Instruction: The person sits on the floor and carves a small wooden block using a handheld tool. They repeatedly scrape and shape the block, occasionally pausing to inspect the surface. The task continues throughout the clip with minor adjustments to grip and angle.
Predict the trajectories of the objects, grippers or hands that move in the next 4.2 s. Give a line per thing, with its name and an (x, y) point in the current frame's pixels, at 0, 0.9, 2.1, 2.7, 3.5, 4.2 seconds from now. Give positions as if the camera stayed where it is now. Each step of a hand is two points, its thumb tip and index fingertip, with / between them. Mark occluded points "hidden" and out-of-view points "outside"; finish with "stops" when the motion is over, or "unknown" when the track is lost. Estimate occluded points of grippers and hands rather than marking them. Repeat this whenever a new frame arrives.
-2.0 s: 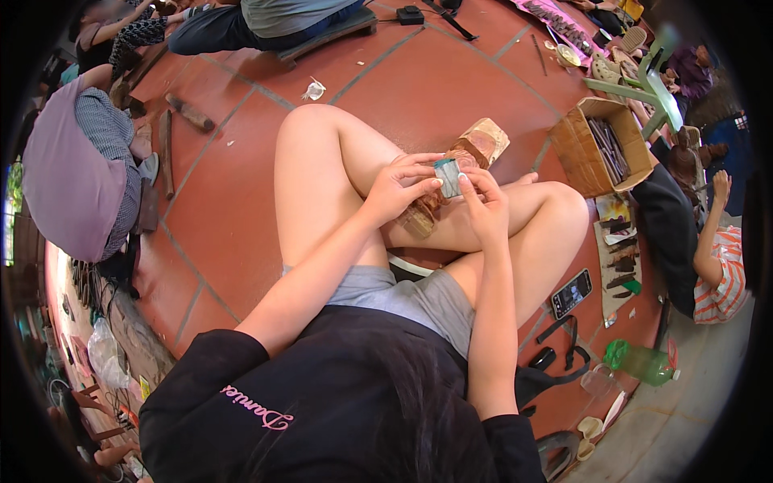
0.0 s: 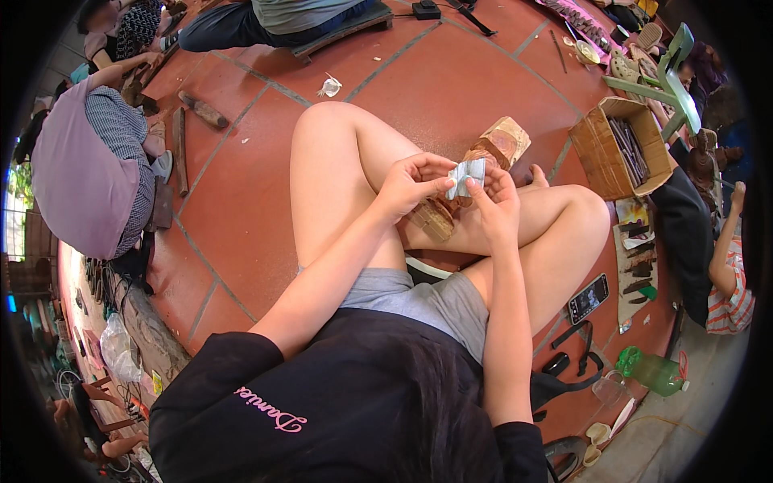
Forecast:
right hand: (469, 179)/(478, 167) (475, 178)/(483, 169) (459, 189)/(472, 167) (466, 187)/(471, 166) (461, 183)/(463, 173) (466, 180)/(464, 172)

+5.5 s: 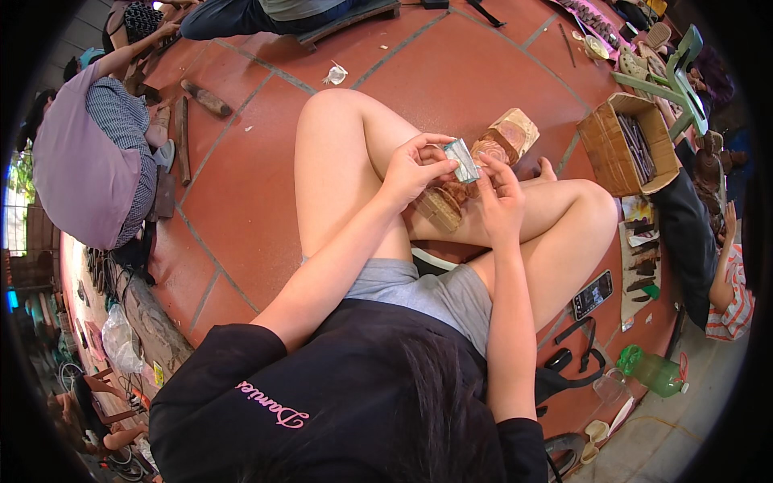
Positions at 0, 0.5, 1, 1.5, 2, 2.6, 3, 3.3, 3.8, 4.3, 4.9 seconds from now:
small folded blue-grey sandpaper: (461, 161) (463, 167) (468, 167) (463, 165) (467, 173) (466, 181) (467, 184) (468, 186) (497, 152) (481, 155) (494, 153)
left hand: (454, 164)/(452, 141) (457, 171)/(454, 140) (459, 164)/(458, 154) (454, 161)/(452, 162) (456, 167)/(458, 166) (454, 175)/(456, 175) (456, 176)/(458, 176) (457, 180)/(461, 178) (463, 171)/(466, 155) stops
right hand: (479, 172)/(480, 156) (471, 175)/(473, 166) (476, 173)/(485, 152) (471, 173)/(472, 166) (475, 179)/(472, 187) (479, 190)/(480, 190) (478, 196)/(484, 193) (474, 195)/(476, 184) (491, 170)/(497, 164) (493, 171)/(492, 164) (505, 167)/(506, 161)

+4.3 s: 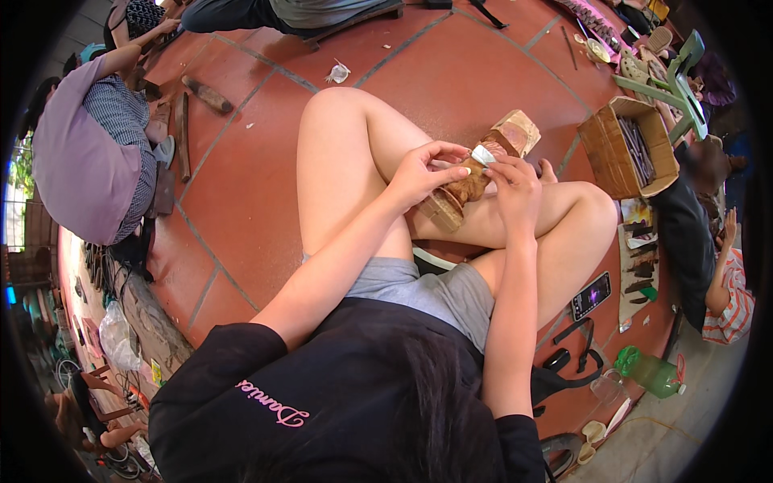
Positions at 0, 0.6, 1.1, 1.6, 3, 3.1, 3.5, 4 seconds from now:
small folded blue-grey sandpaper: (483, 156) (496, 154) (498, 152) (498, 151) (493, 156) (491, 153) (483, 157) (479, 161)
left hand: (466, 172)/(465, 153) (466, 175)/(464, 153) (467, 176)/(465, 155) (475, 195)/(476, 167) (476, 201)/(469, 159) stops
right hand: (494, 172)/(494, 165) (507, 167)/(508, 162) (508, 166)/(509, 160) (506, 165)/(508, 160) (501, 168)/(502, 164) (499, 168)/(500, 164) (493, 171)/(495, 165) (488, 176)/(490, 170)

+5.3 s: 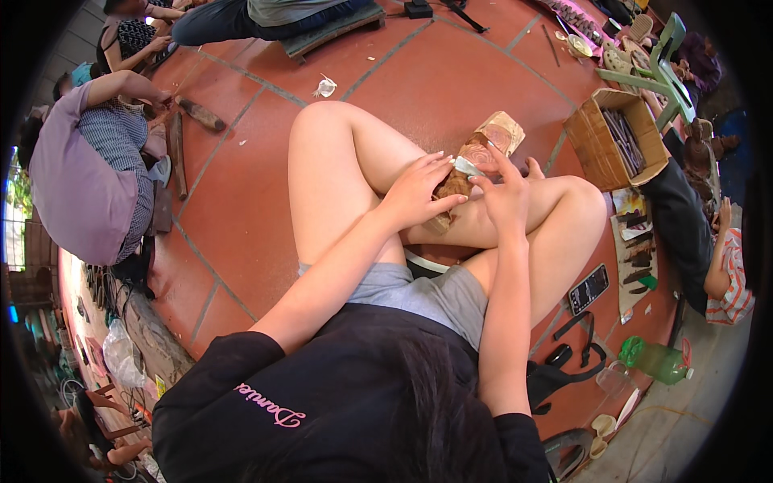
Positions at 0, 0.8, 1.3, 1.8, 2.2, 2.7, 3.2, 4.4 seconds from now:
right hand: (479, 179)/(488, 149) (475, 183)/(476, 166) (481, 180)/(483, 165) (484, 175)/(487, 162) (478, 181)/(480, 167) (482, 179)/(485, 166) stops

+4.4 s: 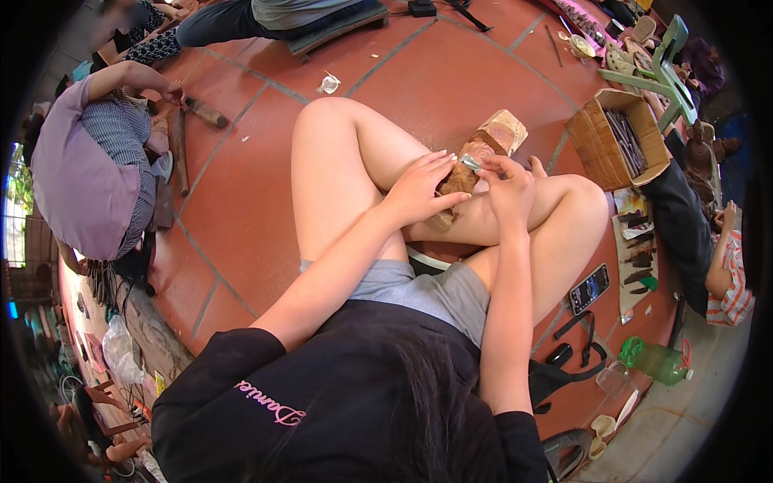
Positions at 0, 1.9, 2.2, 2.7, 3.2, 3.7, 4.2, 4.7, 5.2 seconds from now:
small folded blue-grey sandpaper: (470, 163) (463, 168) (461, 173) (459, 176) (463, 167) (466, 164) (461, 175) (462, 174) (466, 168)

